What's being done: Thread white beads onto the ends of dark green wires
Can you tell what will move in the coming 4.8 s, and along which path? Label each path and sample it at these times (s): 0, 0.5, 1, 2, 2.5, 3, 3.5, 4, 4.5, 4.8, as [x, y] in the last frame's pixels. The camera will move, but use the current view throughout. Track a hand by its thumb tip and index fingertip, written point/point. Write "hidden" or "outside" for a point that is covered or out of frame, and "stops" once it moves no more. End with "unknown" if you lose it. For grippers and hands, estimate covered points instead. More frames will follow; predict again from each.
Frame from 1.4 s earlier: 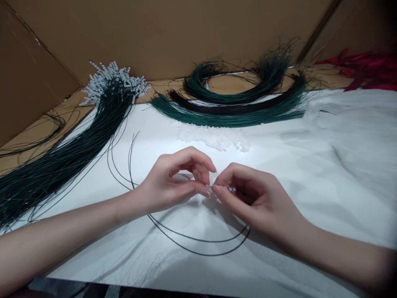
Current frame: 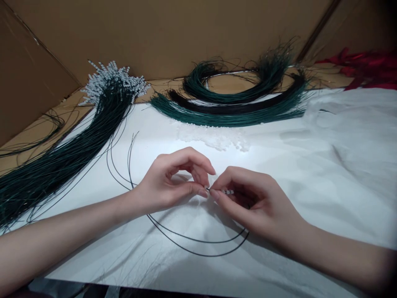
left hand: [209, 194]/[212, 175] [209, 192]/[213, 178] [211, 193]/[214, 173] [209, 191]/[216, 175] [209, 189]/[215, 176] [205, 145]/[207, 144] [207, 138]/[208, 142] [206, 182]/[205, 175] [208, 189]/[207, 176] [208, 190]/[207, 177]
right hand: [216, 195]/[218, 205] [217, 195]/[217, 204] [217, 189]/[218, 190] [216, 195]/[215, 193] [215, 191]/[217, 197] [215, 191]/[212, 196] [213, 192]/[213, 198] [214, 186]/[215, 194] stops

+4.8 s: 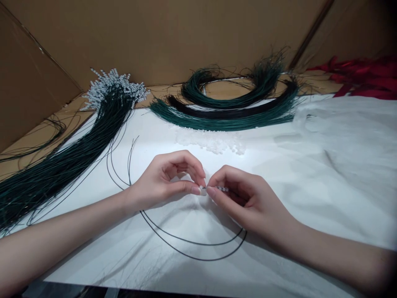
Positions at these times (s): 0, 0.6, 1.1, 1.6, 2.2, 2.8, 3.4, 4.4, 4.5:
small white bead: [201, 189] [202, 189] [202, 189] [202, 189] [202, 190] [202, 190] [204, 191] [209, 185] [208, 185]
left hand: [204, 192]/[203, 180] [204, 194]/[204, 182] [204, 194]/[205, 182] [204, 193]/[205, 182] [204, 195]/[205, 182] [204, 196]/[207, 182] [204, 197]/[208, 185] [204, 191]/[210, 173] [202, 188]/[207, 171]
right hand: [211, 190]/[210, 196] [210, 190]/[212, 198] [211, 191]/[213, 200] [212, 192]/[213, 201] [211, 191]/[211, 200] [211, 191]/[211, 200] [213, 194]/[212, 202] [216, 191]/[213, 187] [215, 190]/[212, 186]

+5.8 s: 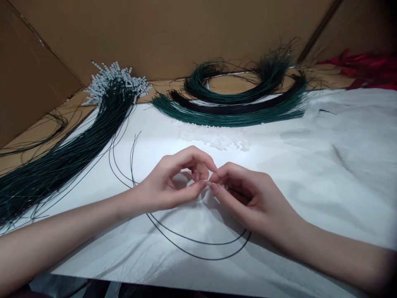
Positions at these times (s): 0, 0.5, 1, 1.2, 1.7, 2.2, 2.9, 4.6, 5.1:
pair of dark green wires: [185, 252] [184, 253] [182, 262] [183, 264] [181, 265] [175, 266] hidden hidden hidden
left hand: [206, 187]/[215, 174] [206, 169]/[210, 168] [213, 174]/[206, 193] [214, 177]/[202, 192] [216, 176]/[206, 195] [210, 172]/[202, 194] [150, 143]/[218, 166] unknown
right hand: [214, 187]/[212, 192] [215, 182]/[217, 188] [212, 181]/[214, 189] [212, 182]/[215, 191] [213, 185]/[216, 175] [215, 175]/[214, 173] unknown

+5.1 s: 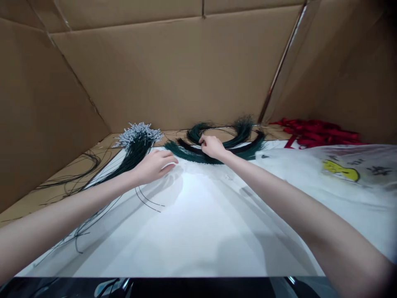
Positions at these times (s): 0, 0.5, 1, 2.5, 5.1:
left hand: [173, 164]/[176, 165] [200, 155]/[199, 156] [198, 151]/[198, 154] [210, 147]/[207, 148] [180, 141]/[176, 145]
right hand: [198, 145]/[199, 141] [207, 154]/[208, 149] [208, 155]/[208, 150] [215, 149]/[216, 145] unknown

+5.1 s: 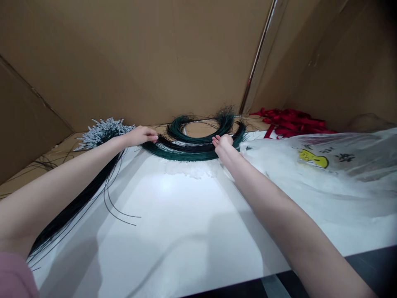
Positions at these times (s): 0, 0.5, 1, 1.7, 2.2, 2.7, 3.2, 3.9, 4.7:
pair of dark green wires: [186, 142] [174, 141] [166, 149] [178, 207] [219, 256] [224, 254] [227, 240] [234, 233] [237, 235]
left hand: [158, 139]/[154, 143] [137, 133]/[132, 138] [120, 152]/[116, 164] [98, 210]/[83, 239] [167, 196]/[170, 199] [187, 175]/[185, 179] [195, 180]/[191, 190] [200, 182]/[197, 188] [195, 174]/[194, 179]

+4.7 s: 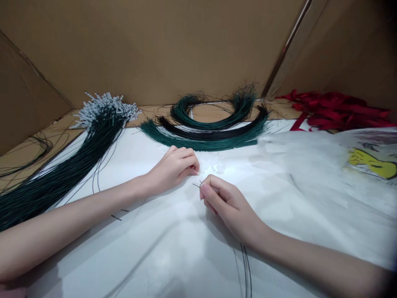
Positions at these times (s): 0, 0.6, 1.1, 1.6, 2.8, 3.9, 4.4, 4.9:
pair of dark green wires: [246, 265] [244, 261] [244, 263] [243, 261] [241, 261] [240, 262] [241, 263] [238, 261]
left hand: [196, 168]/[195, 173] [194, 182]/[191, 171] [194, 186]/[191, 173] [194, 186]/[192, 174] [195, 189]/[193, 178] [196, 189]/[193, 179] stops
right hand: [202, 183]/[207, 202] [198, 188]/[205, 200] [199, 189]/[205, 202] [197, 190]/[205, 203] [195, 192]/[197, 203] [195, 191]/[198, 205] [196, 192]/[198, 204] [196, 188]/[205, 194]

